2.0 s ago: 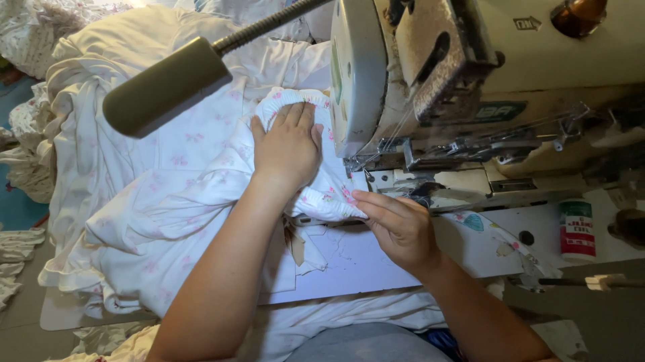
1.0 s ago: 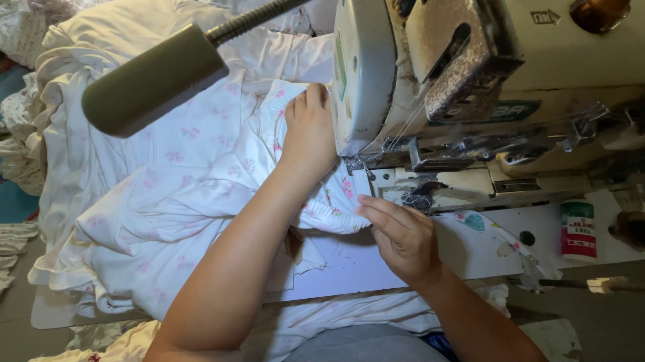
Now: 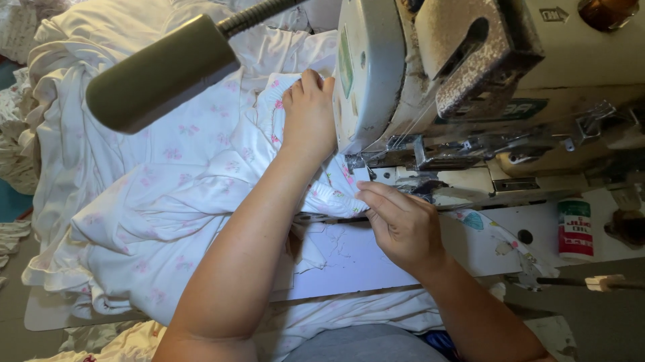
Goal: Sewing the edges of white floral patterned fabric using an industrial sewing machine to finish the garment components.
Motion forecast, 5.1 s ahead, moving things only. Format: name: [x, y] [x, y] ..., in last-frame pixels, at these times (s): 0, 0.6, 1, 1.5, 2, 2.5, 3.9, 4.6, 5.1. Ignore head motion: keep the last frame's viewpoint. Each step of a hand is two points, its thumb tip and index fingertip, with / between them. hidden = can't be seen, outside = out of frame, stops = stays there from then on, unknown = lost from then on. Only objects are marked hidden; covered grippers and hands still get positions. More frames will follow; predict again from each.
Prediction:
white floral garment: [197, 201] [194, 203] [197, 200] [197, 201] [203, 189] [204, 194] [200, 197] [207, 219] [228, 286]
blue-handled thread snips: hidden hidden hidden hidden [487, 155] [487, 155] [375, 197] [467, 167] [467, 167]
left hand: [328, 100]/[330, 98] [332, 160]/[328, 152] [335, 162]/[328, 152] [334, 160]/[327, 153] [335, 157]/[327, 151] [320, 151]/[325, 135] [309, 172]/[308, 178] [334, 322]/[323, 327] outside
right hand: [365, 201]/[356, 198] [362, 208]/[353, 200] [361, 209]/[352, 200] [360, 209]/[351, 199] [391, 197]/[383, 178] [363, 261]/[347, 236] [339, 199]/[363, 208] [400, 247]/[385, 225] outside/[381, 341]

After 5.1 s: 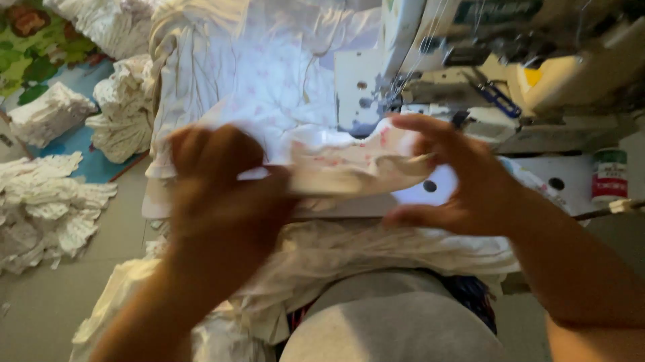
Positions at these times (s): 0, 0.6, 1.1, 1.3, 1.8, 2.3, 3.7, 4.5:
white floral garment: [292, 166] [376, 255] [358, 250] stops
white floral garment: [272, 65] [272, 65] [231, 99] [207, 81] [162, 47] [262, 58] [305, 54] [293, 41]
left hand: [283, 188]/[270, 198] [254, 271]/[250, 246] [289, 167]/[289, 165] [286, 162]/[294, 158] [236, 196]/[244, 184] [273, 79]/[267, 81] [380, 59]/[377, 56] [370, 46]/[369, 42]
right hand: [404, 202]/[404, 140] [537, 245]/[553, 240] [368, 192]/[367, 177] [304, 160]/[293, 153] [334, 169]/[321, 163] [347, 159]/[332, 158] [395, 154]/[380, 151] [391, 132]/[379, 133]

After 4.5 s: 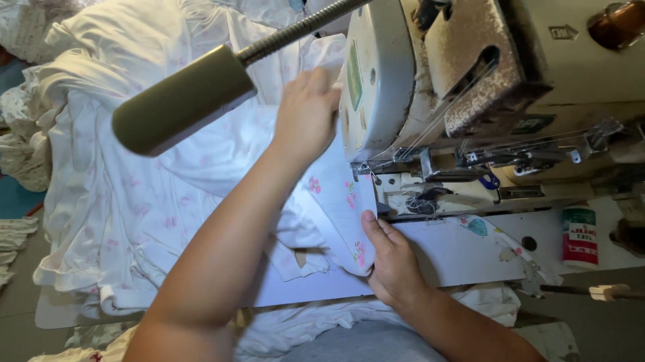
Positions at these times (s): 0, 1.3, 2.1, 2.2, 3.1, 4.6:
white floral garment: [232, 151] [211, 285] [220, 189] [219, 185] [212, 171] [209, 182]
left hand: [338, 107]/[337, 102] outside [334, 199]/[324, 166] [330, 189]/[324, 157] [290, 162]/[281, 144] [328, 179]/[319, 152]
right hand: [368, 215]/[352, 206] outside/[366, 356] [381, 308]/[378, 300] [377, 299]/[376, 288] [370, 212]/[366, 214] [375, 308]/[373, 299]

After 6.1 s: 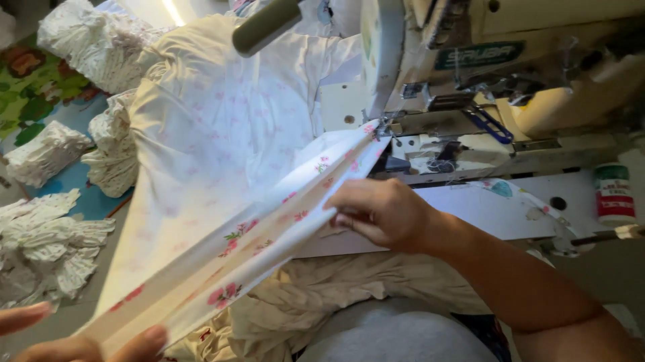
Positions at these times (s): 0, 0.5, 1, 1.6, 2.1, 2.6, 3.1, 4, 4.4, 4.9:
white floral garment: [227, 171] [258, 133] [259, 127] [257, 126] [256, 124] [242, 159] [260, 124] [253, 122] [253, 130] [253, 132]
left hand: [190, 276]/[182, 269] [367, 157]/[358, 164] [359, 150]/[347, 126] [348, 110]/[341, 92] [315, 95]/[313, 96] outside/[125, 320] [359, 157]/[346, 139] [351, 125]/[347, 124] [351, 119]/[364, 99] [357, 111]/[361, 90]
right hand: [332, 217]/[325, 213] [392, 246]/[386, 239] [403, 237]/[396, 228] [390, 192]/[385, 186] [385, 155]/[378, 152] [336, 217]/[336, 213] [405, 248]/[396, 238] [398, 219]/[386, 211] [398, 224]/[390, 213] [395, 223]/[391, 214]

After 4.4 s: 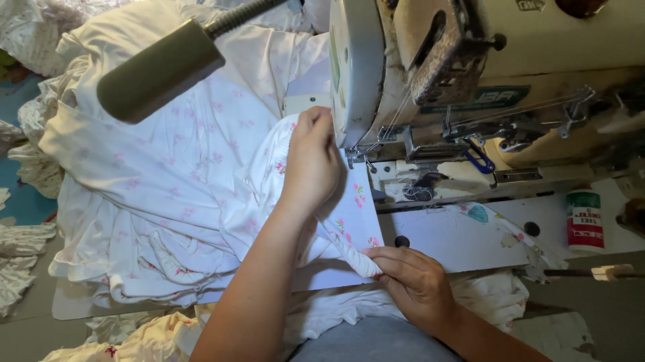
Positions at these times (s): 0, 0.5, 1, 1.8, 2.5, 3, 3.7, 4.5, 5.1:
white floral garment: [202, 161] [203, 160] [200, 160] [149, 262] [218, 173] [210, 167] [192, 162] [188, 197] [205, 162]
left hand: [324, 145]/[339, 123] [331, 131]/[335, 107] [320, 93]/[324, 91] unknown
right hand: [375, 273]/[366, 262] [372, 271]/[367, 262] [363, 235]/[358, 225] [282, 345]/[288, 340] [390, 329]/[385, 317] [375, 270]/[368, 264] [362, 203]/[356, 201] [348, 359]/[344, 348] [382, 327]/[377, 314]

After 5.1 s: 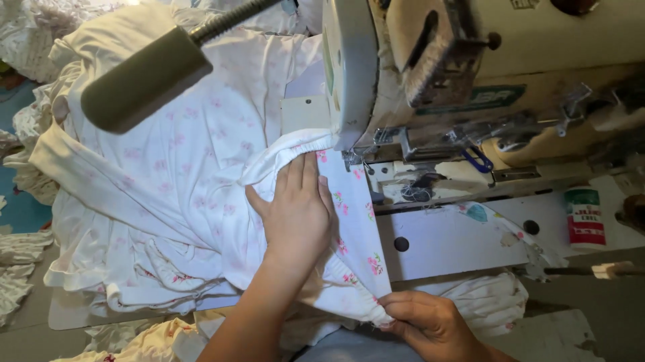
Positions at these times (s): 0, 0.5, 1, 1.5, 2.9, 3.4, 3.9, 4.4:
white floral garment: [202, 166] [196, 159] [195, 159] [206, 160] [205, 160] [205, 162] [211, 160] [227, 164]
blue-handled thread snips: [476, 159] [476, 159] [476, 159] [476, 159] [373, 198] [385, 194] [375, 199] [408, 223]
left hand: [319, 179]/[313, 152] [304, 132]/[301, 110] [285, 97]/[282, 105] [372, 218]/[343, 184] [331, 208]/[334, 217] [362, 201]/[339, 205] [355, 209]/[347, 212] [361, 262]/[354, 270]
right hand: [384, 327]/[378, 314] [368, 271]/[363, 260] [357, 216]/[355, 215] [355, 187]/[347, 197] [362, 207]/[371, 193] [379, 199]/[390, 188] [367, 206]/[375, 198] [403, 233]/[413, 225]

